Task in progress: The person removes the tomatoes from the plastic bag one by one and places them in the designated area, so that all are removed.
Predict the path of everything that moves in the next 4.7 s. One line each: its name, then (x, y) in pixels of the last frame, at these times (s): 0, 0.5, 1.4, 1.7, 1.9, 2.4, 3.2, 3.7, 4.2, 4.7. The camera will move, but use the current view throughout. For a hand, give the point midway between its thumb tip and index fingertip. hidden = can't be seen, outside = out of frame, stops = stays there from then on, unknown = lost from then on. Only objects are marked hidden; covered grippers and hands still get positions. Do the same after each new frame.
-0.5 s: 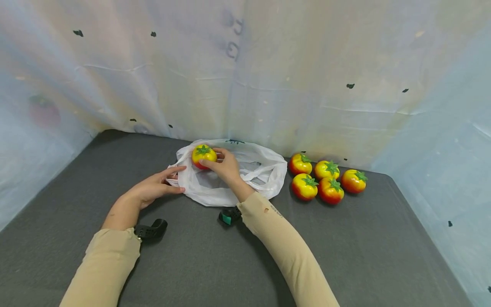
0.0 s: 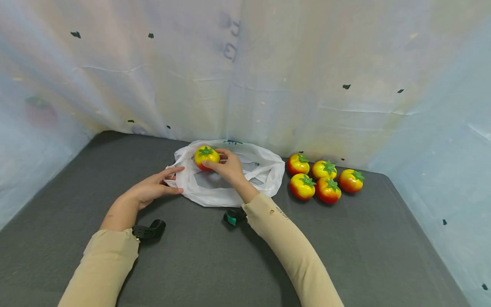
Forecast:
red and yellow tomato: (206, 158) (212, 158) (220, 162) (225, 164) (228, 165) (237, 164) (253, 161) (265, 160) (280, 159) (290, 161)
right hand: (206, 156) (211, 156) (220, 161) (224, 163) (227, 164) (237, 164) (254, 161) (267, 159) (282, 158) (293, 160)

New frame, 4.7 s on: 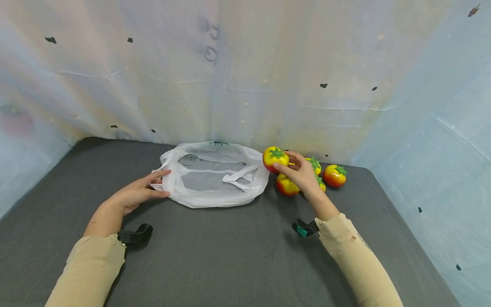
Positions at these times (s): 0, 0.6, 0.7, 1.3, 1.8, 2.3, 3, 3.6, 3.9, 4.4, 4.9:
red and yellow tomato: (275, 159) (296, 162) (300, 162) (323, 166) (334, 173) (340, 179) (340, 190) stops
left hand: (166, 182) (165, 182) (165, 182) (165, 182) (165, 182) (166, 182) (165, 181) (165, 181) (164, 180) (156, 179) (152, 175)
right hand: (277, 158) (298, 160) (302, 161) (326, 164) (337, 172) (343, 179) (342, 189) (341, 192) (341, 191) (344, 192) (347, 184)

